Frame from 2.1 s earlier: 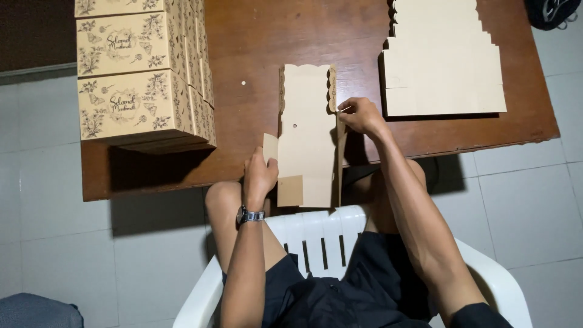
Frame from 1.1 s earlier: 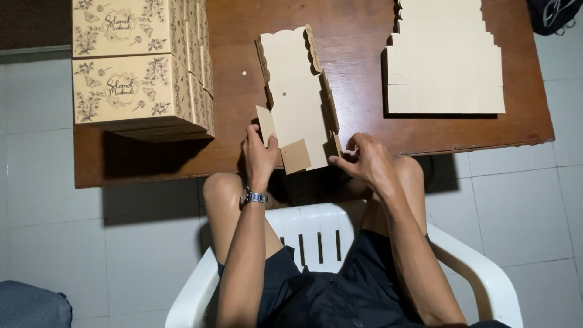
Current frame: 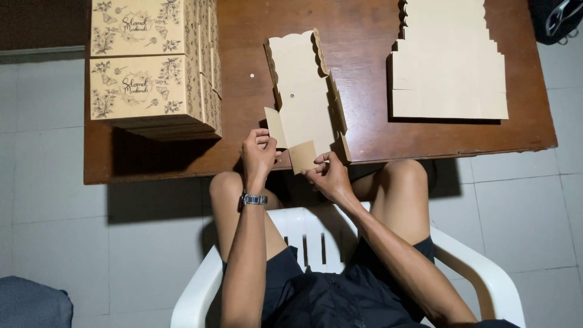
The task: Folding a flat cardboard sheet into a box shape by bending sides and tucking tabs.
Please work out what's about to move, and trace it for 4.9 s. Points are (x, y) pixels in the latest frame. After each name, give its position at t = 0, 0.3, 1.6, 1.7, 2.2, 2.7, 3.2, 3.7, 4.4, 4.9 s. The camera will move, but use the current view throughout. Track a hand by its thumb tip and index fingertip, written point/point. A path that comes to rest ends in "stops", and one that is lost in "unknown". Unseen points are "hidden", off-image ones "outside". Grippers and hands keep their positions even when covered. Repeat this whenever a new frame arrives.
left hand: (271, 141)/(269, 134) (274, 141)/(272, 133) (285, 139)/(276, 132) (285, 138)/(274, 131) (288, 138)/(279, 132) (286, 141)/(280, 133) (289, 142)/(282, 145) (286, 139)/(277, 138) (282, 142)/(282, 142) (281, 142)/(282, 143)
right hand: (304, 173)/(317, 164) (304, 163)/(317, 153) (288, 132)/(287, 132) (289, 136)/(287, 130) (291, 140)/(290, 129) (291, 137)/(290, 128) (291, 135)/(290, 127) (290, 139)/(290, 128) (290, 139)/(286, 135) (285, 141)/(283, 136)

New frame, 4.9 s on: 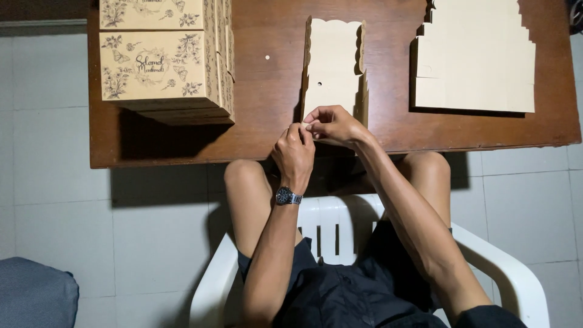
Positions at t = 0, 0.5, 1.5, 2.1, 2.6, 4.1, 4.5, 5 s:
scalloped kraft cardboard box blank: (333, 87) (335, 89) (339, 91) (340, 92) (356, 92) (349, 91) (346, 90) (341, 93)
left hand: (301, 130)/(302, 131) (306, 131)/(303, 133) (305, 127)/(302, 127) (300, 127)/(300, 131) (352, 130)/(341, 128) (359, 142)/(363, 134) (360, 140)/(364, 132) (368, 144)/(366, 134)
right hand: (305, 129)/(303, 123) (308, 130)/(305, 124) (308, 129)/(303, 126) (380, 117)/(387, 114) (380, 131)/(380, 134) (357, 140)/(357, 141) stops

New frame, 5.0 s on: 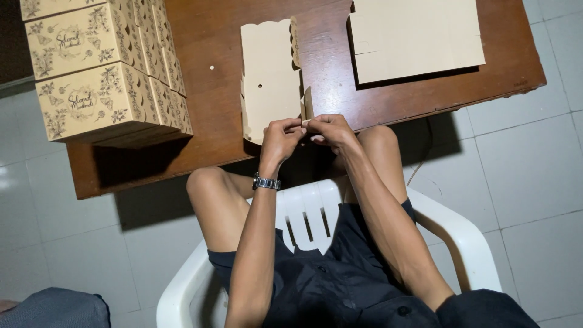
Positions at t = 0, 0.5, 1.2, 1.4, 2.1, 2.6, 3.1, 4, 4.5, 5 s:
scalloped kraft cardboard box blank: (273, 87) (268, 92) (264, 92) (263, 93) (262, 96) (265, 97) (263, 96) (252, 99) (256, 96) (263, 89)
left hand: (305, 131)/(304, 122) (300, 126)/(302, 122) (297, 127)/(301, 126) (297, 126)/(300, 126) (297, 127)/(299, 124) (301, 127)/(305, 123) (300, 126)/(303, 120) (235, 129)/(230, 131) (233, 131)/(232, 132) (231, 126)/(232, 126)
right hand: (305, 125)/(308, 127) (307, 125)/(307, 124) (308, 123)/(309, 124) (308, 124)/(307, 126) (300, 129)/(300, 124) (304, 127)/(307, 125) (303, 126)/(310, 127) (297, 132)/(309, 125) (232, 106)/(238, 103) (244, 114)/(245, 109)

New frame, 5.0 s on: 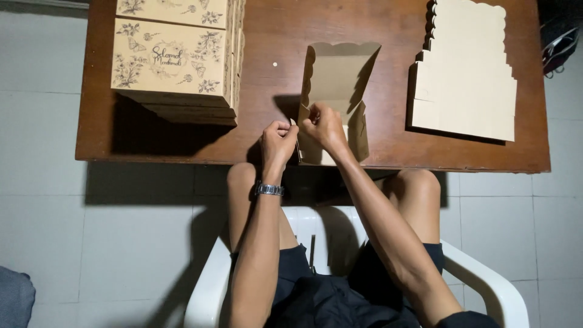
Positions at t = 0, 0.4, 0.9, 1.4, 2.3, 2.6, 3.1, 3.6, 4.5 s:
scalloped kraft cardboard box blank: (337, 105) (331, 102) (343, 107) (346, 108) (349, 108) (350, 110) (350, 110) (349, 112) (349, 117)
left hand: (296, 130)/(292, 130) (298, 122)/(294, 120) (292, 127)/(296, 127) (293, 126)/(295, 128) (310, 124)/(307, 130) (299, 126)/(303, 129) (306, 121)/(305, 122) (305, 126)/(305, 126) (305, 124)/(306, 134)

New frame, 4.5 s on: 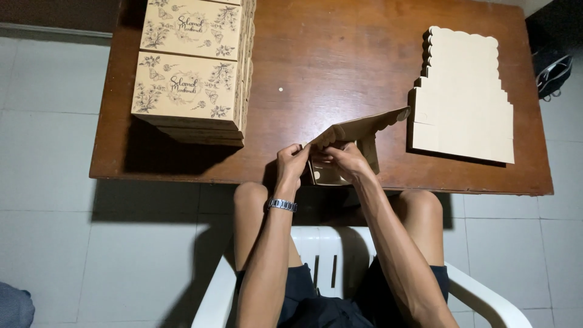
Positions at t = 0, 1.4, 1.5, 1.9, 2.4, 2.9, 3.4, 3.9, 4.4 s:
left hand: (309, 146)/(309, 155) (308, 152)/(310, 155) (307, 152)/(305, 150) (304, 150)/(305, 147) (302, 149)/(299, 145) (314, 152)/(304, 144) (309, 153)/(306, 146) (307, 152)/(306, 150) (305, 155)/(303, 150)

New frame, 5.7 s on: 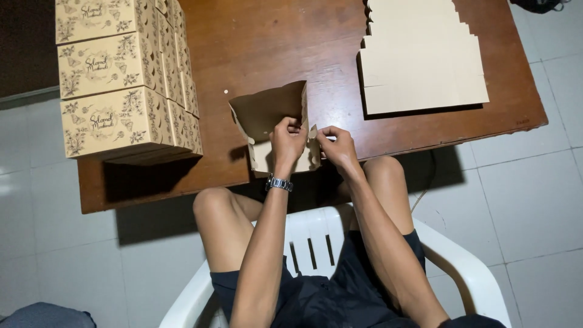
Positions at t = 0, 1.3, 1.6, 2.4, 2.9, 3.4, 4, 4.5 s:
scalloped kraft cardboard box blank: (271, 128) (273, 147) (272, 145) (275, 145) (270, 147) stops
left hand: (303, 129)/(301, 125) (304, 145)/(300, 143) (304, 142)/(302, 141) (309, 139)/(308, 145) (304, 138)/(300, 141) (306, 133)/(295, 138) (310, 133)/(298, 140) (303, 138)/(297, 148)

